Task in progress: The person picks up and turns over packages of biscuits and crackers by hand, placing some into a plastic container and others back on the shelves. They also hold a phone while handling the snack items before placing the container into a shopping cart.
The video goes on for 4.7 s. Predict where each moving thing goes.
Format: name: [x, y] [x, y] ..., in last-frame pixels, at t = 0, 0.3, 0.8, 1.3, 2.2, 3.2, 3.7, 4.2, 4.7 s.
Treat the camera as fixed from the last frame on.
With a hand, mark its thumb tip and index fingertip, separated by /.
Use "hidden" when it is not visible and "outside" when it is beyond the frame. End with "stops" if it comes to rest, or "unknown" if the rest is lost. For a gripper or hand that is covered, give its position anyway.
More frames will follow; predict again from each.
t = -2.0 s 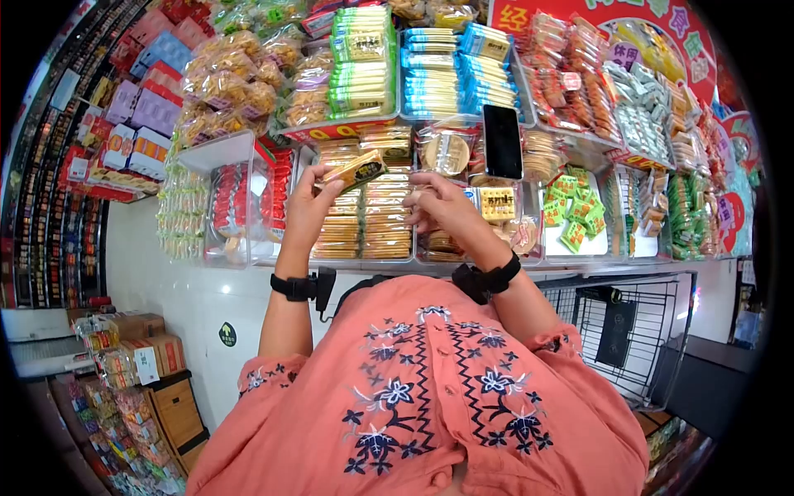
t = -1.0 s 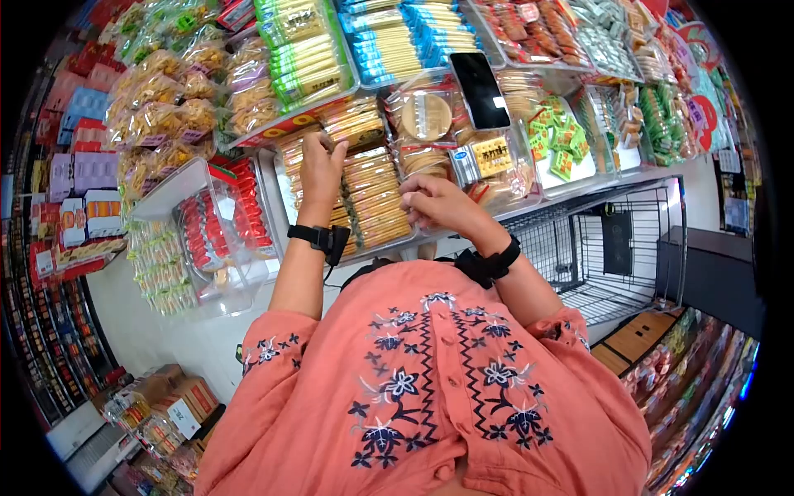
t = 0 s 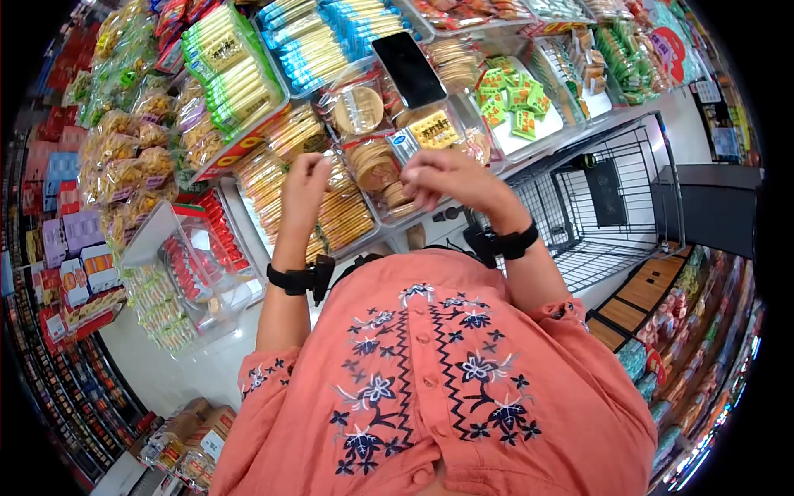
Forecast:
silver-striped soda cracker packet: [427, 135] [427, 135] [422, 140] [370, 153] [281, 190] [249, 181] [248, 172] stops
left hand: [327, 158]/[326, 159] [387, 145]/[386, 145] [396, 149]/[384, 149] [339, 165]/[340, 161] [251, 209]/[260, 206] [234, 201]/[231, 198] [237, 190]/[232, 187] [256, 191]/[249, 181] [337, 203]/[334, 194]
right hand: [413, 173]/[407, 178] [477, 122]/[475, 121] [459, 129]/[454, 126] [414, 142]/[411, 140] [310, 174]/[312, 175] [274, 186]/[273, 167] [288, 199]/[286, 193] [306, 206]/[304, 206] [326, 219]/[317, 210]

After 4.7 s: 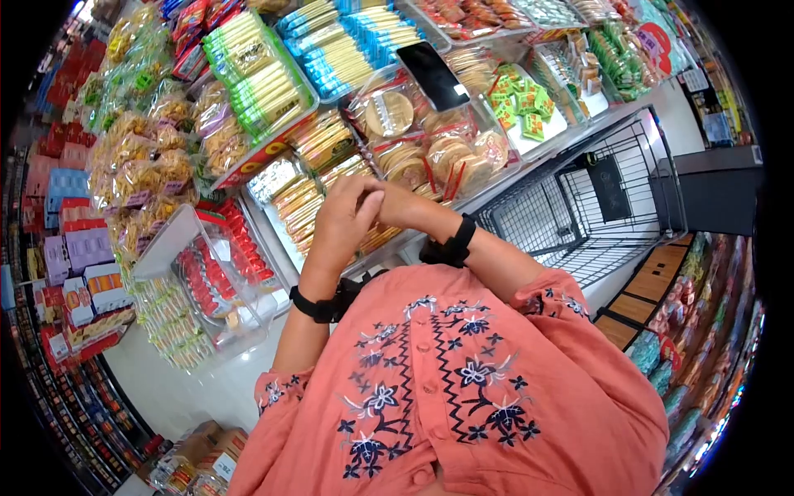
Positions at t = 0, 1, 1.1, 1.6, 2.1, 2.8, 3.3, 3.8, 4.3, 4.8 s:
black smartphone: [433, 76] [433, 76] [432, 76] [430, 75] [367, 119] [322, 205] [302, 234] stops
clear packet of round biscuits: [388, 114] [388, 114] [388, 114] [388, 114] [388, 114] [388, 114] [347, 129] [348, 129] [351, 131] [355, 130]
left hand: [382, 198]/[377, 190] [348, 184]/[347, 178] [347, 184]/[347, 180] [331, 203]/[333, 198] [329, 200]/[336, 192] [306, 219]/[314, 214] [290, 246]/[295, 246] [292, 247]/[287, 247] [292, 241]/[282, 235] [312, 234]/[306, 225]
right hand: [361, 220]/[351, 211] [482, 95]/[474, 95] [476, 96]/[467, 97] [469, 94]/[463, 94] [424, 126]/[414, 125] [366, 206]/[361, 207] [364, 153]/[360, 142] [361, 127]/[366, 101] [366, 121]/[369, 103] [374, 116]/[379, 112]

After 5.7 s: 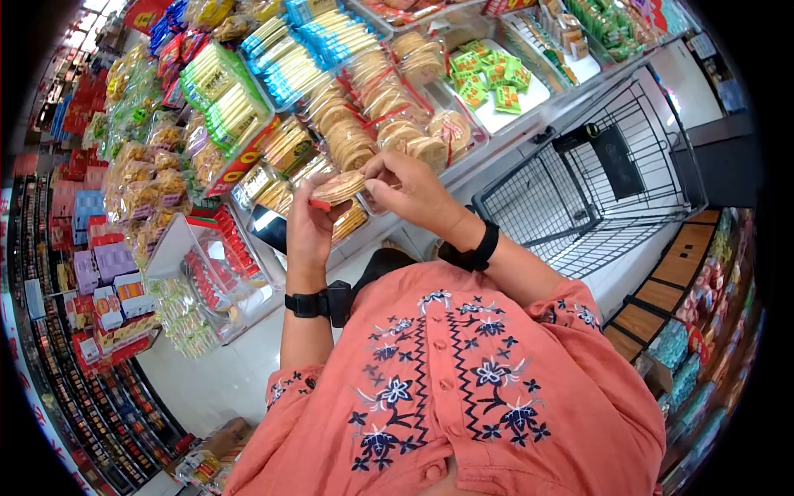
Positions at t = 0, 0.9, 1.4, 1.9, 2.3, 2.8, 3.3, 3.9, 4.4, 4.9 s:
clear packet of round biscuits: [339, 187] [350, 211] [237, 289] [217, 378] [220, 396] [229, 402] [256, 401] [289, 285] [360, 149] [370, 112]
clear plastic container: [202, 279] [202, 279] [202, 279] [202, 279] [202, 279] [198, 279] [186, 227] [464, 147] [577, 159] [581, 183]
left hand: [299, 181]/[329, 175] [330, 227]/[333, 207] [223, 311]/[221, 282] [211, 396]/[204, 371] [215, 410]/[209, 387] [219, 415]/[216, 390] [235, 408]/[240, 377] [267, 301]/[277, 278] [342, 159]/[344, 144] [355, 116]/[355, 107]
right hand: [372, 186]/[370, 175] [372, 205]/[370, 185] [294, 256]/[299, 249] [228, 311]/[252, 298] [219, 322]/[244, 303] [232, 307]/[245, 303] [261, 311]/[253, 275] [507, 298]/[504, 260] [593, 262]/[586, 241] [600, 270]/[591, 255]

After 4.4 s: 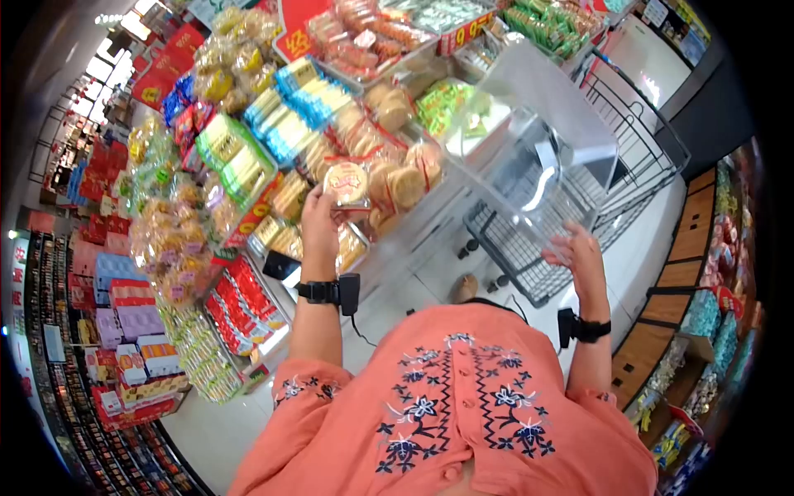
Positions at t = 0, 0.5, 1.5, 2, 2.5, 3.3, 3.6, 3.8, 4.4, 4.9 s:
clear packet of round biscuits: [346, 184] [352, 155] [342, 160] stops
clear plastic container: [531, 149] [551, 175] [553, 179] [530, 117] [481, 95] [468, 88] [433, 53] [403, 68] [362, 89] [328, 121]
left hand: [331, 191]/[333, 181] [339, 159]/[339, 153] [329, 166]/[317, 159] [333, 174]/[317, 167] [307, 162]/[296, 154] [292, 125]/[285, 121] [256, 175]/[255, 171] [251, 246]/[249, 247] [273, 272]/[279, 280] [266, 283]/[274, 281]
right hand: [571, 232]/[563, 220] [589, 246]/[579, 238] [591, 251]/[582, 242] [588, 191]/[577, 185] [543, 143]/[538, 142] [532, 129]/[529, 133] [523, 100]/[518, 101] [494, 92]/[485, 93] [470, 103]/[462, 100] [428, 105]/[419, 104]

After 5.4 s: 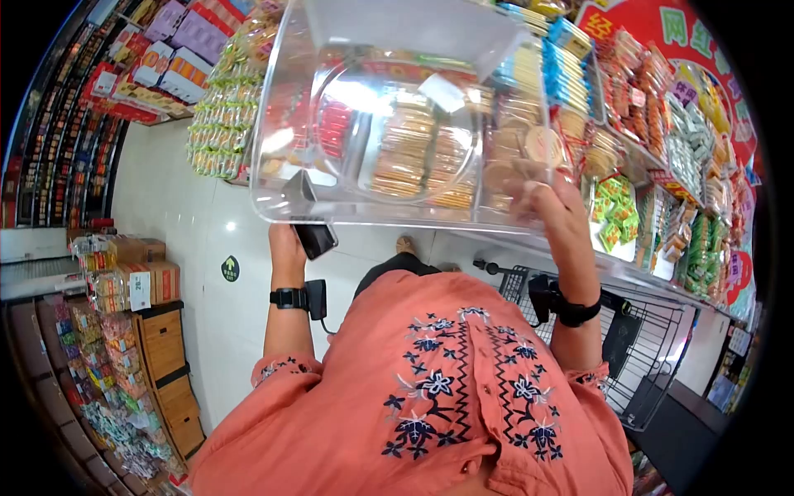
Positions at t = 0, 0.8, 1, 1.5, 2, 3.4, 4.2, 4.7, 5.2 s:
black smartphone: [309, 216] [238, 256] [229, 254] [260, 151] [544, 118] [610, 228] [613, 218] stops
clear plastic container: [403, 118] [280, 120] [282, 119] [303, 112] stops
left hand: [284, 203]/[293, 197] [215, 255]/[224, 244] [207, 255]/[217, 243] [220, 140]/[238, 128] [467, 81]/[469, 75] [358, 132]/[354, 125] [407, 111]/[390, 89] [410, 130]/[393, 109] [414, 134]/[399, 120]
right hand: [533, 187]/[517, 169] [332, 136]/[341, 147] [326, 144]/[341, 148] [346, 127]/[353, 123] [557, 138]/[538, 130] [615, 226]/[615, 234] [631, 32]/[631, 13] [532, 44]/[534, 4] [526, 29]/[527, 5]

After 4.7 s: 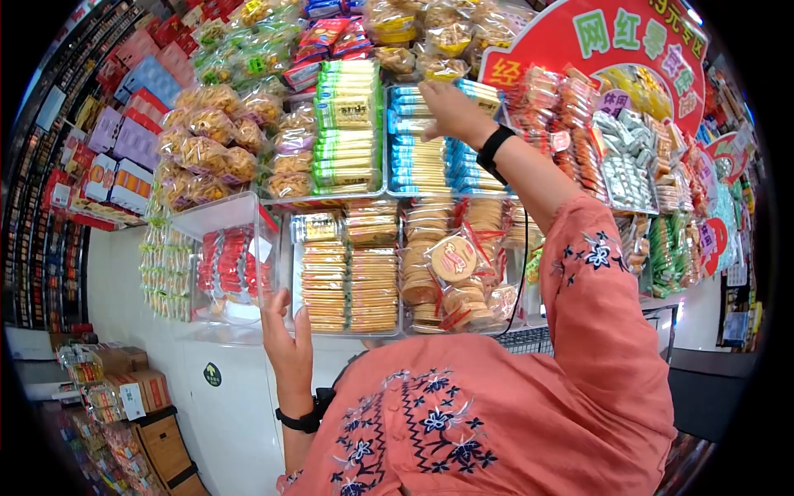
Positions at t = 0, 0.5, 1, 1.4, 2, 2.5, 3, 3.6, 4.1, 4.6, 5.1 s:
stack of blue soda cracker packets: [412, 104] [409, 105] [410, 101] [415, 128] [417, 154] [422, 158] [424, 157] [389, 242] [387, 250] [361, 270] [347, 282]
left hand: [302, 312]/[284, 292] [308, 310]/[294, 296] [315, 317]/[306, 304] [324, 308]/[318, 296] [342, 283]/[336, 269] [366, 294]/[356, 282] [360, 313]/[347, 301] [394, 287]/[346, 243] [393, 275]/[356, 232] [332, 266]/[347, 249] [317, 280]/[331, 263]
right hand: [427, 135]/[422, 85] [421, 115]/[418, 84] [422, 111]/[419, 87] [433, 144]/[430, 114] [438, 163]/[434, 134] [438, 174]/[435, 137] [440, 173]/[439, 139] [417, 259]/[390, 211] [416, 276]/[398, 236] [436, 149]/[437, 132] [481, 101]/[483, 80]

